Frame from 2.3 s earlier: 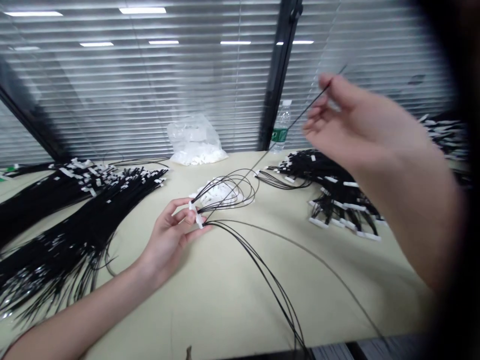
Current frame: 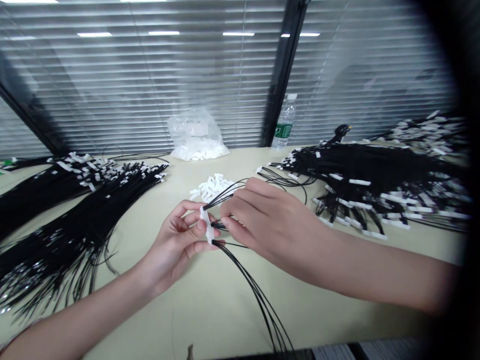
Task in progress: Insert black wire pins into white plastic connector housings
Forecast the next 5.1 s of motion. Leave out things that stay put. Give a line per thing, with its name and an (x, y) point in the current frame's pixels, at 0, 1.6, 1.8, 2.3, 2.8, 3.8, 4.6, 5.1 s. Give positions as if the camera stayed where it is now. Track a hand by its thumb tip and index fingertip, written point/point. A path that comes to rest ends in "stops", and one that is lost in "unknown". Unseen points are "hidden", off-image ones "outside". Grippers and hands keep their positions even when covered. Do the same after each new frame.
left hand: (209, 222)/(206, 209) (204, 214)/(197, 205) (203, 215)/(196, 206) (199, 210)/(194, 201) (202, 213)/(194, 207) (206, 217)/(197, 209) stops
right hand: (236, 217)/(236, 227) (227, 235)/(240, 246) (229, 228)/(235, 235) (303, 119)/(277, 112) (316, 113)/(284, 95) (242, 206)/(239, 207) (251, 209)/(245, 212) (255, 211)/(247, 205)

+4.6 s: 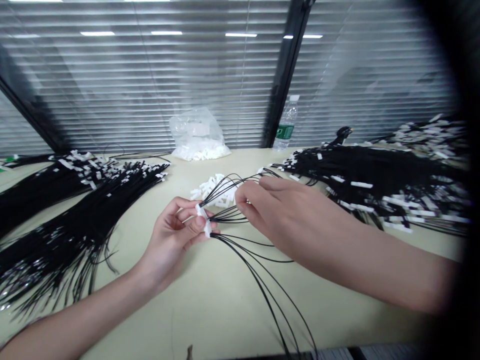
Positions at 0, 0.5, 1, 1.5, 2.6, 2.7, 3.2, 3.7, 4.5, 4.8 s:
left hand: (208, 217)/(198, 210) (207, 218)/(199, 211) (211, 227)/(203, 218) (203, 214)/(198, 204) (200, 210)/(195, 201) (200, 210)/(194, 201) (200, 209)/(194, 201) (201, 212)/(195, 201) (197, 209)/(192, 199) (199, 209)/(194, 199)
right hand: (253, 210)/(247, 213) (257, 212)/(249, 206) (240, 229)/(227, 236) (231, 204)/(235, 190) (224, 235)/(235, 245) (226, 227)/(238, 239) (225, 230)/(215, 239) (233, 222)/(225, 227) (225, 237)/(234, 244) (221, 229)/(235, 239)

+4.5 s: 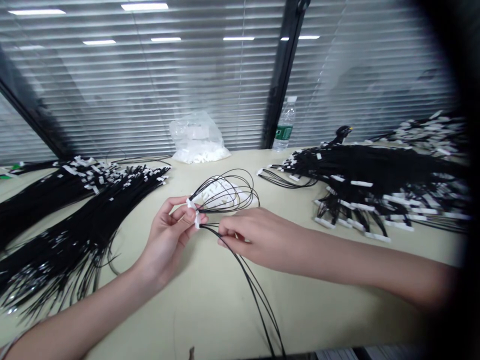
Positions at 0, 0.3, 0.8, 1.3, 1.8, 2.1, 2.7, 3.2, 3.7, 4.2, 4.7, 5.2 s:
left hand: (197, 211)/(192, 202) (199, 211)/(194, 202) (201, 212)/(195, 203) (204, 214)/(200, 211) (202, 210)/(200, 209) (202, 211)/(201, 209) (198, 215)/(197, 212) (197, 219)/(193, 217) (197, 219)/(195, 214) (193, 213)/(191, 210) (189, 208)/(186, 206) (192, 211)/(187, 208)
right hand: (224, 239)/(233, 245) (220, 230)/(235, 240) (219, 237)/(219, 255) (223, 239)/(222, 242) (222, 231)/(227, 240) (224, 230)/(226, 237) (222, 227)/(221, 238) (221, 246)/(221, 248) (223, 224)/(225, 236) (238, 214)/(236, 216) (264, 186)/(259, 183) (281, 166)/(277, 160)

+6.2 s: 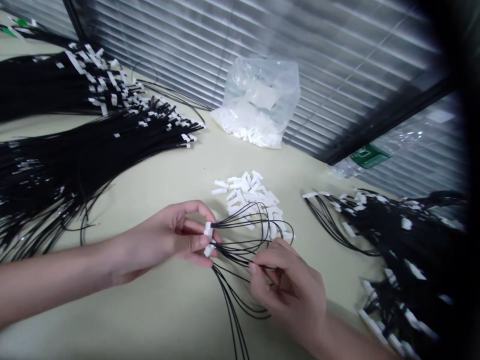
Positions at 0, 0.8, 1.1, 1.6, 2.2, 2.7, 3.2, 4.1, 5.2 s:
left hand: (218, 238)/(215, 228) (217, 238)/(217, 227) (219, 240)/(216, 230) (220, 253)/(220, 246) (211, 227)/(214, 217) (211, 224)/(213, 213) (211, 220)/(210, 209) (211, 219)/(207, 209) (209, 209)/(208, 203)
right hand: (254, 265)/(254, 270) (255, 266)/(250, 266) (247, 263)/(243, 265) (243, 269)/(237, 268) (222, 342)/(235, 310) (221, 298)/(229, 300) (243, 249)/(241, 251) (232, 308)/(220, 301) (259, 241)/(253, 219)

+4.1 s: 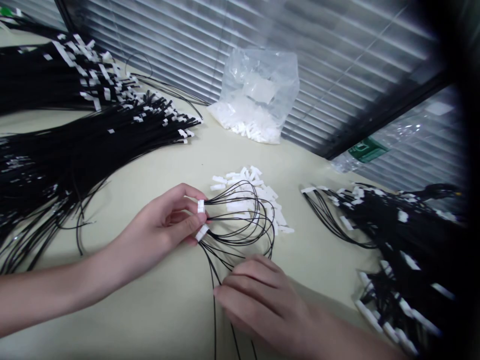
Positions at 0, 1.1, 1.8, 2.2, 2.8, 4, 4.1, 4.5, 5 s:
left hand: (209, 215)/(205, 204) (207, 205)/(206, 199) (204, 204)/(201, 200) (203, 201)/(200, 198) (203, 199)/(203, 196) (201, 199)/(204, 196) (202, 198)/(205, 196) (202, 198)/(205, 197) (207, 208)/(209, 200)
right hand: (232, 302)/(219, 296) (258, 236)/(251, 214) (297, 199)/(298, 191) (300, 207)/(301, 191) (300, 212)/(304, 193) (313, 201)/(326, 192) (323, 198)/(336, 191) (331, 209)/(342, 194) (295, 291)/(253, 256)

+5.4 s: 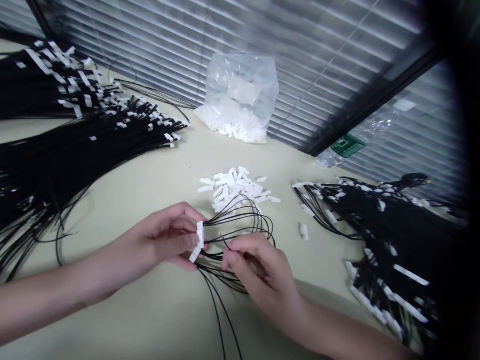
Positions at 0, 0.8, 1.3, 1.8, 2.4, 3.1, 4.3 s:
left hand: (205, 237)/(209, 227) (204, 237)/(209, 228) (205, 236)/(209, 229) (205, 239)/(209, 229) (205, 245)/(204, 238) (205, 235)/(207, 218) (193, 216)/(194, 197)
right hand: (234, 261)/(228, 255) (234, 252)/(230, 256) (235, 251)/(231, 256) (236, 252)/(232, 259) (232, 255)/(226, 263) (242, 263)/(232, 259) (244, 285)/(230, 289)

